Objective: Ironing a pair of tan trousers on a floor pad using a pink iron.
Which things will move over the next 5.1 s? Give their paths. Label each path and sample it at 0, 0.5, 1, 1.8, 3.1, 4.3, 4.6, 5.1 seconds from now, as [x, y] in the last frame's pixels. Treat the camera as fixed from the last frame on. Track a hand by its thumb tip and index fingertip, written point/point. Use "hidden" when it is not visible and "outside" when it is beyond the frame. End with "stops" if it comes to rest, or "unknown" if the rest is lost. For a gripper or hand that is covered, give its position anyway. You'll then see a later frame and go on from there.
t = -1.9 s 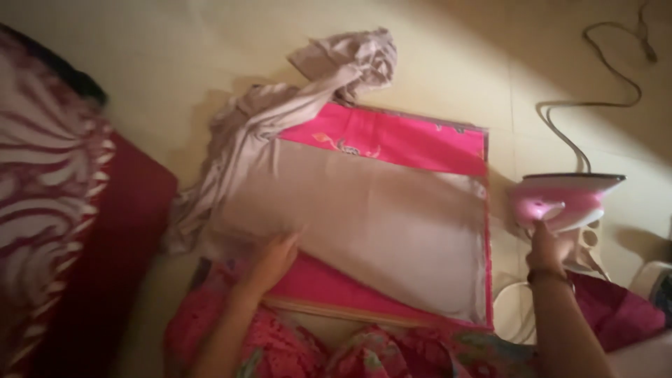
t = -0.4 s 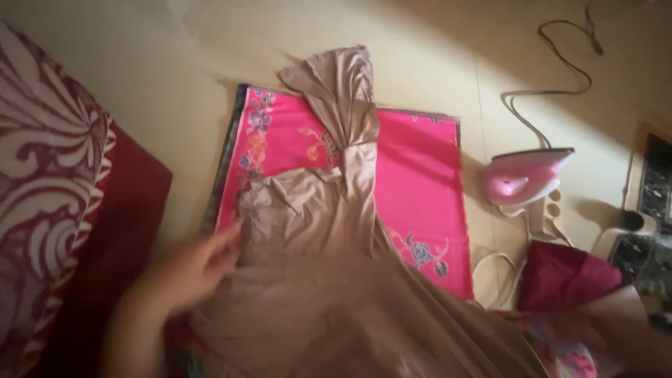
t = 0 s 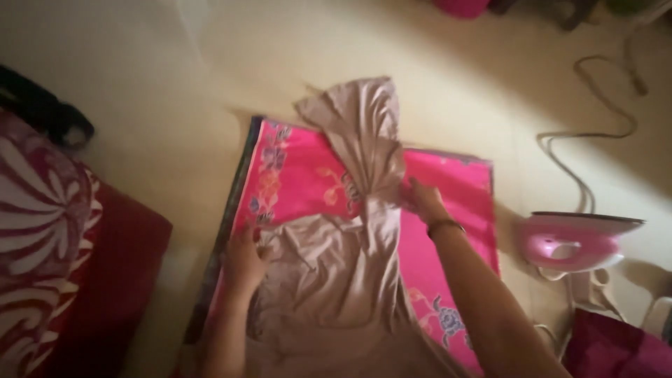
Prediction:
tan trousers: [336, 289] [357, 275] [409, 306] [371, 272] [374, 278] [385, 273] [381, 271] [381, 280]
pink and white iron: [575, 239] [575, 239] [575, 239] [575, 239] [575, 239] [575, 239] [575, 239] [629, 228]
left hand: [271, 248]/[249, 220] [212, 222]/[208, 214] [215, 212]/[215, 207] [254, 181]/[237, 180] [261, 253]/[240, 242] [438, 349]/[436, 292] [441, 344]/[431, 297] [284, 291]/[269, 259]
right hand: [412, 178]/[406, 181] [542, 178]/[537, 173] [636, 203]/[645, 214] [478, 183]/[480, 180] [438, 339]/[408, 315] [560, 293]/[558, 287] [549, 285]/[556, 281] [610, 275]/[621, 253]

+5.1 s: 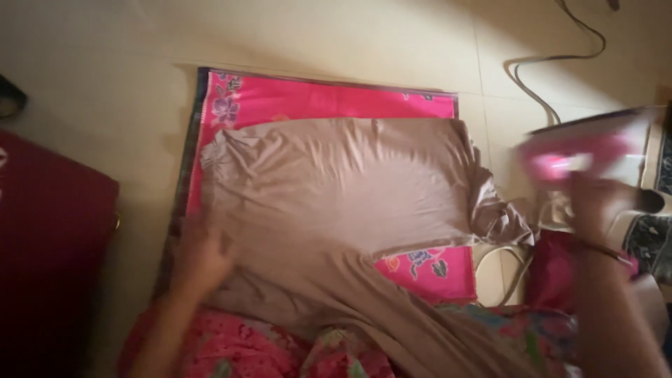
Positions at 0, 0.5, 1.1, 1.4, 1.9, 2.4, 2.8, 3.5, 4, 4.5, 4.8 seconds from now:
tan trousers: [336, 226] [321, 218] [311, 220] [310, 224] [312, 226] [306, 227] [304, 231] [303, 239] [301, 241] [302, 236] [301, 217]
pink and white iron: [580, 150] [491, 181] [358, 227] [355, 239] [351, 233] [345, 231] [324, 224] [250, 225] [214, 218] [218, 198] [264, 240]
left hand: [236, 243]/[216, 212] [214, 218]/[179, 212] [204, 224]/[198, 218] [206, 217]/[191, 214] [207, 219]/[191, 217] [200, 218]/[187, 221] [201, 218]/[187, 220] [191, 208]/[186, 216] [166, 213]/[155, 210] [172, 216]/[158, 213] [185, 219]/[171, 217]
right hand: [571, 204]/[581, 181] [589, 173]/[592, 135] [359, 238]/[378, 212] [357, 243]/[378, 217] [348, 242]/[373, 223] [337, 232]/[366, 214] [320, 230]/[348, 209] [254, 233]/[267, 202] [221, 223]/[239, 196] [219, 206]/[241, 182] [267, 249]/[289, 221]

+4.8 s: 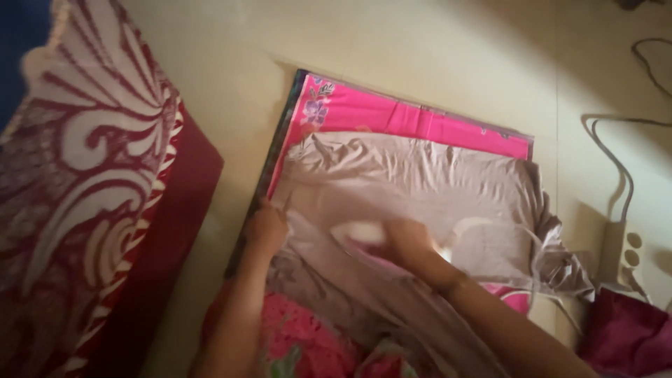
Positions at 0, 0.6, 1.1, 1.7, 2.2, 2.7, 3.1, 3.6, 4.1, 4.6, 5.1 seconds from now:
tan trousers: [383, 231] [392, 244] [387, 233] [386, 230] [381, 244] [382, 239] [376, 239] [383, 229] [380, 225] [382, 226] [385, 232]
pink and white iron: [380, 244] [412, 205] [362, 161] [359, 141] [363, 189] [339, 177] [356, 198] [444, 178] [394, 141] [346, 123] [339, 126]
left hand: [280, 211]/[265, 207] [311, 128]/[308, 125] [303, 100]/[305, 97] [311, 149]/[282, 131] [290, 180]/[279, 177] [282, 166]/[268, 168] [278, 154]/[261, 156] [297, 125]/[285, 120] [288, 98]/[281, 102] [281, 121]/[277, 107] [293, 127]/[277, 133]
right hand: [363, 254]/[382, 232] [399, 210]/[420, 196] [352, 164]/[366, 139] [345, 140]/[368, 129] [346, 195]/[369, 176] [324, 183]/[344, 165] [335, 201]/[356, 185] [426, 175]/[451, 167] [377, 145]/[397, 127] [331, 132]/[349, 112] [326, 130]/[342, 112]

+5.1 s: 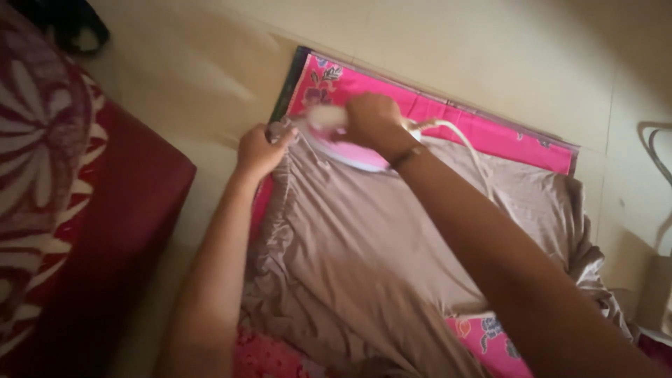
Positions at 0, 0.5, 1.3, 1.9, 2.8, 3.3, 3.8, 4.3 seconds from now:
tan trousers: [394, 262] [382, 258] [390, 255] [393, 266] [384, 274] [379, 274] [385, 278] [390, 278]
pink and white iron: [349, 138] [467, 245] [464, 201] [546, 255] [426, 217] [380, 200] [373, 183] [451, 267]
left hand: [293, 132]/[274, 138] [277, 125]/[266, 114] [260, 110]/[250, 101] [304, 206]/[289, 200] [279, 162]/[280, 169] [282, 174]/[286, 172] [291, 182]/[293, 175] [296, 180]/[283, 185]
right hand: [333, 143]/[353, 120] [456, 259]/[484, 237] [445, 212]/[462, 178] [526, 241]/[564, 208] [406, 213]/[437, 202] [368, 200]/[394, 175] [361, 187]/[387, 166] [433, 269]/[461, 250]

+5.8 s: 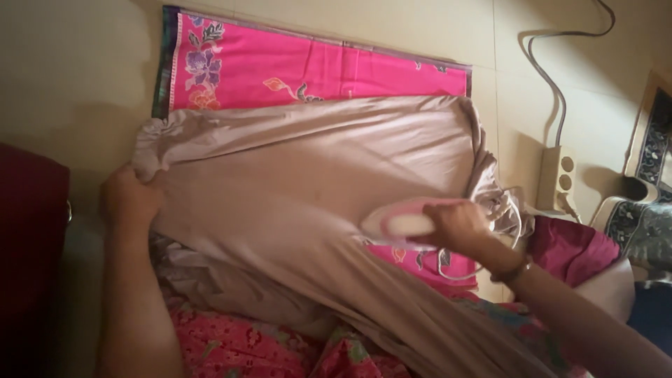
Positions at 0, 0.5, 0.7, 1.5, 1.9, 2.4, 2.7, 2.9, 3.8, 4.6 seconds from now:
tan trousers: [320, 215] [321, 218] [318, 206] [321, 203] [317, 193] [320, 190] [319, 191] [318, 189] [264, 188] [321, 187]
pink and white iron: [418, 224] [417, 194] [414, 211] [402, 161] [387, 126] [333, 94] [360, 84] [397, 98] [413, 159] [419, 81]
left hand: [165, 171]/[138, 171] [374, 255]/[373, 242] [380, 297]/[387, 271] [260, 76]/[263, 69] [244, 70]/[260, 56] [248, 54]/[250, 54] [250, 54]/[250, 55] [254, 58]/[253, 57] [389, 71]/[392, 65] [291, 79]/[273, 65]
right hand: [411, 242]/[425, 218] [409, 205]/[430, 178] [409, 227]/[422, 194] [391, 172]/[412, 155] [368, 128]/[398, 114] [321, 106]/[333, 77] [343, 83]/[371, 68] [376, 99]/[405, 91] [394, 170]/[420, 156] [404, 87]/[426, 67]

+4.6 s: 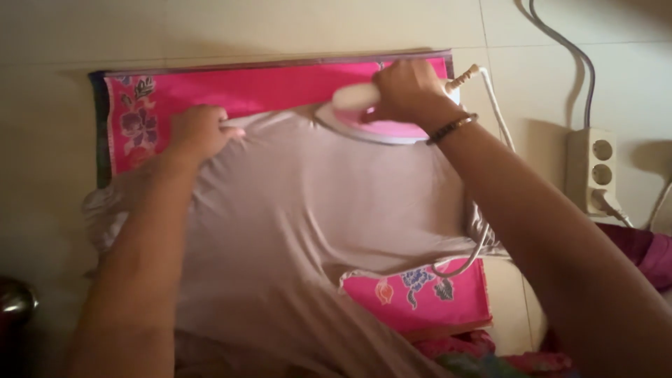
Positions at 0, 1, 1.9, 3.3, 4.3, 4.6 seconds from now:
tan trousers: [299, 242] [304, 260] [295, 264] [290, 269] [295, 267] [296, 269]
pink and white iron: [380, 113] [393, 171] [376, 162] [350, 143] [408, 233] [426, 215]
left hand: [244, 133]/[222, 122] [175, 282]/[109, 271] [139, 261]/[141, 248] [131, 253]/[131, 261] [129, 254]/[122, 261] [127, 251]/[121, 262]
right hand: [363, 124]/[386, 95] [367, 173]/[402, 154] [344, 160]/[383, 143] [327, 152]/[356, 123] [371, 217]/[422, 213] [407, 216]/[433, 168]

